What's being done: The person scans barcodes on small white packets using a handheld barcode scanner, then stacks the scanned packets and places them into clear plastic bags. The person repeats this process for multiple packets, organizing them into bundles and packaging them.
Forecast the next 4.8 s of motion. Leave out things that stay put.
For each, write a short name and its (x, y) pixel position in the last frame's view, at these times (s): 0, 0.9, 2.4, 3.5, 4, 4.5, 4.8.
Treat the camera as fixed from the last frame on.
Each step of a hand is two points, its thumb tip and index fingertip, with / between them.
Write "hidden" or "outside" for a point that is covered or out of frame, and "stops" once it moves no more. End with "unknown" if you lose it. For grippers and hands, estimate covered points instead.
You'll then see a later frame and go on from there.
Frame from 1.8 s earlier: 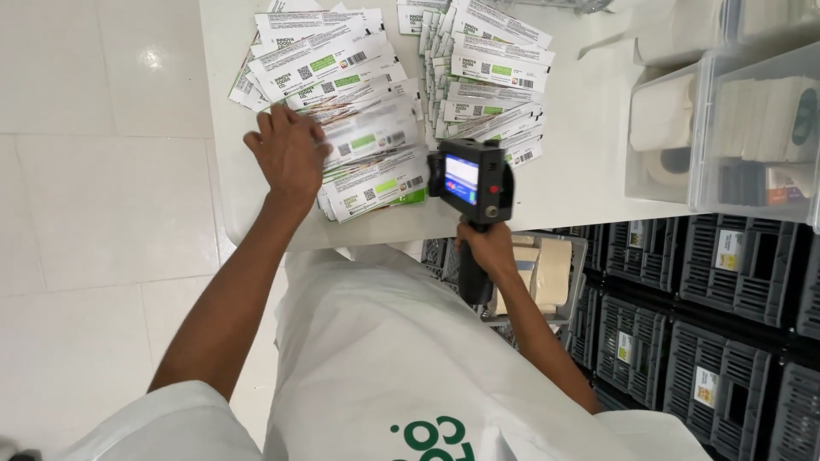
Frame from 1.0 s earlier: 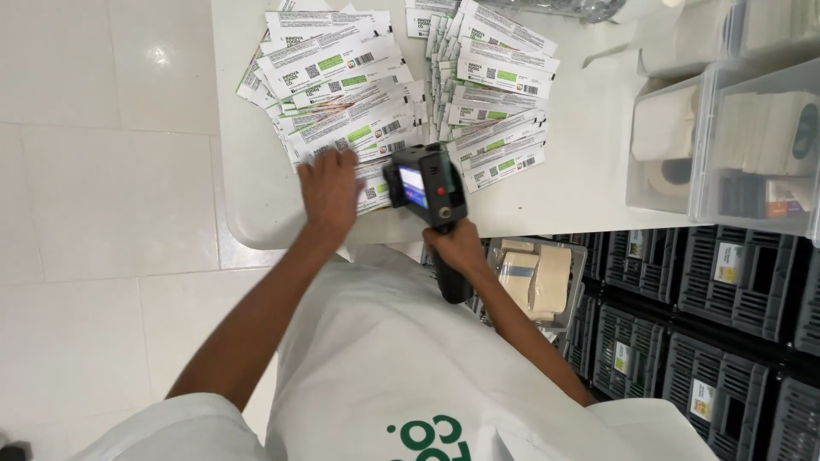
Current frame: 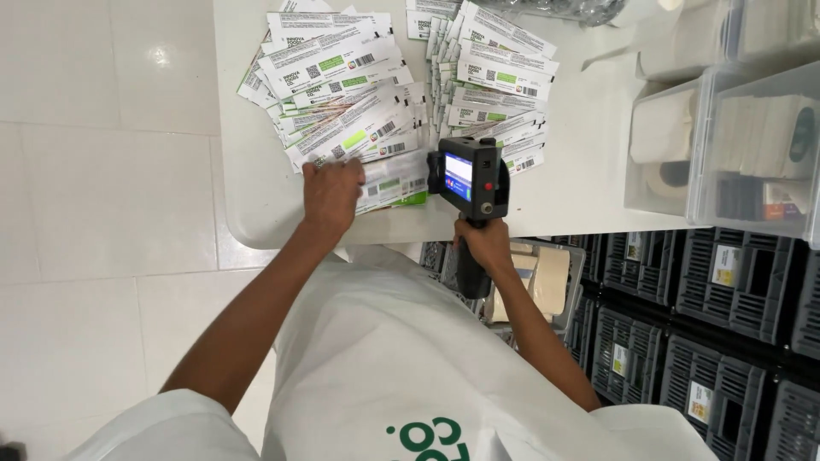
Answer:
black handheld scanner with screen: (470, 183) (426, 194) (433, 190) (428, 178) (478, 176) (491, 190) (492, 191)
white and green packet: hidden hidden hidden (368, 172) (383, 168) (376, 148) (358, 115)
left hand: (357, 190)/(355, 186) (355, 192)/(353, 178) (357, 188)/(359, 177) (348, 171)/(349, 159) (351, 171)/(347, 152) (336, 139)/(339, 139) (362, 155)/(360, 135)
right hand: (452, 224)/(458, 228) (424, 239)/(429, 245) (426, 232)/(432, 238) (417, 226)/(421, 236) (448, 222)/(455, 225) (464, 236)/(464, 238) (466, 239)/(465, 238)

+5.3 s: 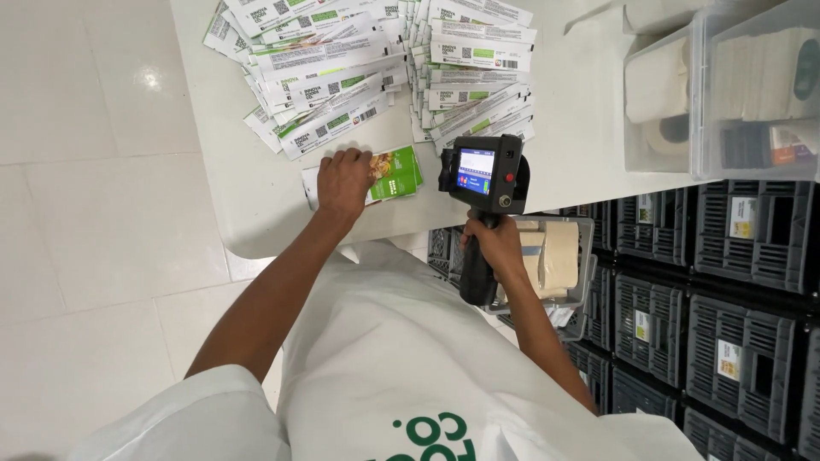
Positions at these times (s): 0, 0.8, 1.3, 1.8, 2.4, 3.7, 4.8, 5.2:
black handheld scanner with screen: (486, 178) (497, 174) (496, 175) (409, 178) (418, 174) (421, 172) (455, 173) (495, 178)
white and green packet: (375, 174) (384, 149) (373, 177) (355, 182) (325, 128) hidden hidden hidden
white and green packet: hidden hidden hidden hidden hidden hidden (377, 175) (349, 151)
left hand: (370, 180)/(367, 158) (367, 150)/(367, 156) (362, 174)/(362, 153) (341, 188)/(337, 182) (335, 175)/(331, 160) (324, 163)/(320, 148) (370, 195)/(372, 176) (364, 149)/(365, 157)
right hand: (464, 229)/(467, 219) (472, 223)/(474, 216) (471, 223)/(473, 219) (410, 227)/(415, 235) (413, 224)/(422, 230) (416, 224)/(426, 224) (437, 226)/(438, 231) (470, 223)/(471, 224)

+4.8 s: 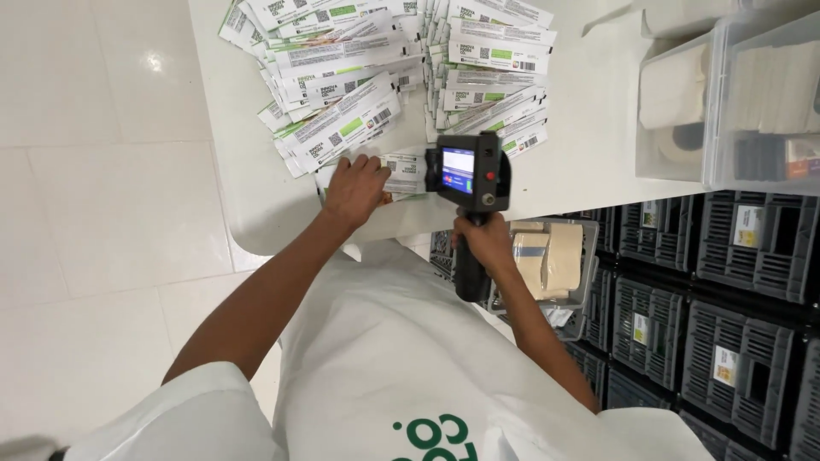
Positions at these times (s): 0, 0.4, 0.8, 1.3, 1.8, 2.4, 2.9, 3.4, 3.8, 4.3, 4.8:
black handheld scanner with screen: (470, 175) (510, 181) (507, 180) (425, 176) (466, 161) (487, 182) (520, 182) (416, 182) (477, 173) (417, 182) (435, 177)
white and green packet: (388, 173) (365, 150) (383, 172) (366, 177) (377, 157) (349, 122) (349, 122) (349, 122) (349, 122) hidden hidden
white and green packet: hidden hidden hidden hidden (384, 185) (386, 174) (390, 159) (360, 179) (383, 175) (347, 129) hidden
white and green packet: hidden hidden hidden hidden hidden hidden hidden hidden hidden (363, 182) (342, 125)
left hand: (380, 192)/(384, 173) (381, 149)/(381, 156) (370, 167)/(378, 153) (351, 187)/(350, 177) (353, 180)/(352, 178) (363, 185)/(362, 153) (364, 177)/(368, 169) (344, 185)/(343, 176) (348, 187)/(347, 181) (345, 186)/(344, 177) (329, 162)/(327, 149)
right hand: (449, 228)/(451, 233) (483, 226)/(483, 227) (482, 225)/(483, 224) (427, 224)/(433, 234) (449, 214)/(456, 221) (469, 231)/(472, 223) (491, 229)/(493, 222) (415, 231)/(421, 240) (455, 223)/(461, 229) (417, 231)/(423, 239) (430, 225)/(436, 236)

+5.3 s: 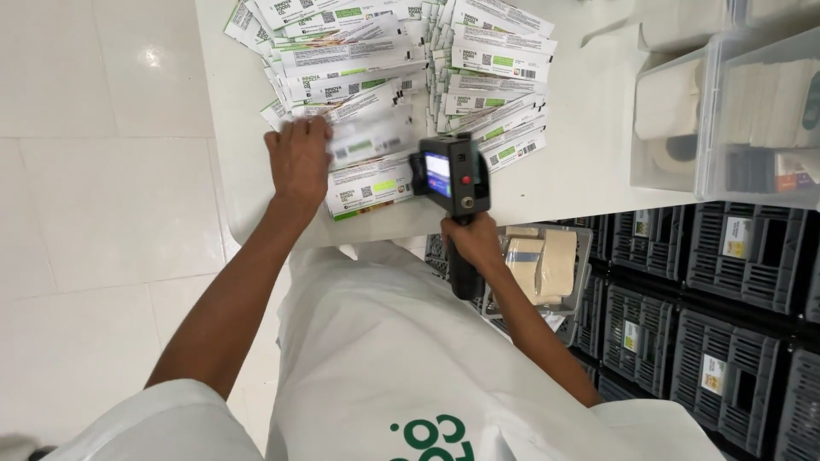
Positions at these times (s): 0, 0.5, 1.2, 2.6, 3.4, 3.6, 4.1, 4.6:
black handheld scanner with screen: (451, 178) (463, 174) (455, 179) (420, 187) (500, 191) (513, 188) (413, 202) (436, 201)
white and green packet: (363, 138) (344, 131) hidden hidden hidden hidden hidden hidden
white and green packet: (372, 184) (378, 169) (350, 112) hidden hidden hidden hidden hidden
white and green packet: hidden (385, 191) (363, 141) hidden hidden hidden hidden hidden
white and green packet: hidden hidden hidden (367, 188) (389, 182) (393, 187) (363, 204) (346, 142)
left hand: (324, 153)/(323, 140) (345, 181)/(347, 175) (330, 158)/(330, 148) (353, 195)/(347, 164) (365, 197)/(370, 183) (366, 200)/(373, 191) (349, 206)/(347, 199) (346, 184)/(341, 167)
right hand: (442, 226)/(446, 233) (444, 220)/(453, 226) (440, 226)/(448, 235) (419, 233)/(425, 239) (476, 239)/(476, 236) (484, 234)/(484, 230) (418, 249)/(422, 260) (427, 250)/(435, 255)

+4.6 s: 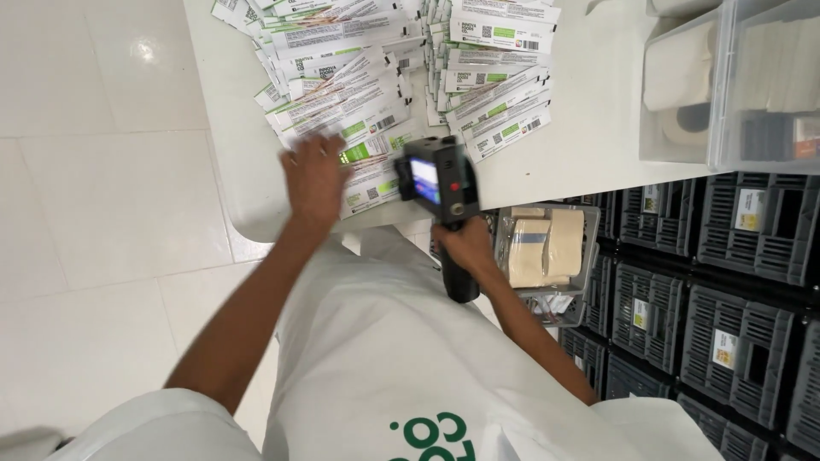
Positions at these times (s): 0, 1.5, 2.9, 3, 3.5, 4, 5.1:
black handheld scanner with screen: (438, 183) (454, 176) (467, 173) (447, 176) (463, 175) (461, 177) (442, 179)
white and green packet: hidden hidden (373, 151) (349, 129) (342, 112) hidden hidden
white and green packet: hidden hidden (378, 185) (378, 185) (366, 143) (336, 125) hidden
white and green packet: hidden hidden hidden hidden (379, 185) (381, 174) (342, 135)
left hand: (345, 169)/(339, 152) (349, 188)/(348, 184) (338, 170)/(338, 164) (336, 165)/(334, 148) (331, 159)/(331, 151) (349, 188)/(349, 182) (353, 197)/(351, 190)
right hand: (431, 234)/(439, 238) (450, 221)/(451, 232) (452, 220)/(459, 226) (445, 227)/(450, 237) (452, 223)/(457, 229) (451, 224)/(452, 233) (442, 225)/(447, 235)

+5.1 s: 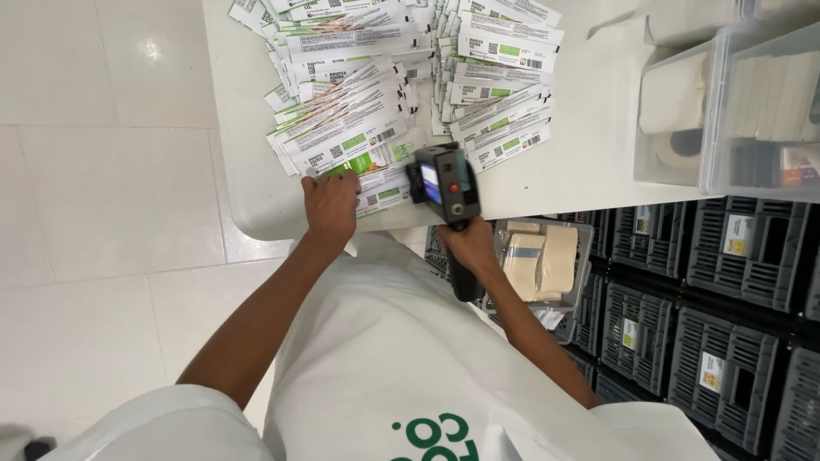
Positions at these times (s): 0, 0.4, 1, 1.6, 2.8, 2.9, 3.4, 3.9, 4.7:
black handheld scanner with screen: (443, 186) (418, 189) (424, 189) (427, 187) (399, 162) (406, 160) (491, 170) (482, 168) (502, 176)
white and green packet: (381, 191) (334, 105) (334, 105) (334, 105) hidden hidden hidden hidden hidden
white and green packet: hidden (366, 192) (345, 138) hidden hidden hidden hidden hidden hidden
white and green packet: hidden hidden (368, 188) (348, 132) hidden hidden hidden hidden hidden
white and green packet: hidden hidden hidden hidden (354, 172) (357, 168) (360, 124) (355, 80) (355, 80)
white and green packet: hidden hidden hidden hidden (364, 180) (364, 180) (364, 180) (364, 180) (395, 158)
left hand: (353, 200)/(352, 192) (351, 197)/(348, 183) (353, 191)/(351, 174) (335, 172)/(338, 158) (341, 176)/(338, 166) (339, 174)/(337, 167) (321, 125)/(324, 121) (367, 142)/(360, 124) (377, 176)/(385, 163)
right hand: (441, 231)/(446, 241) (424, 237)/(427, 244) (425, 236)/(430, 244) (426, 235)/(432, 242) (404, 209)/(413, 218) (411, 206)/(418, 213) (466, 218)/(472, 220) (460, 219)/(463, 221) (478, 221)/(480, 216)

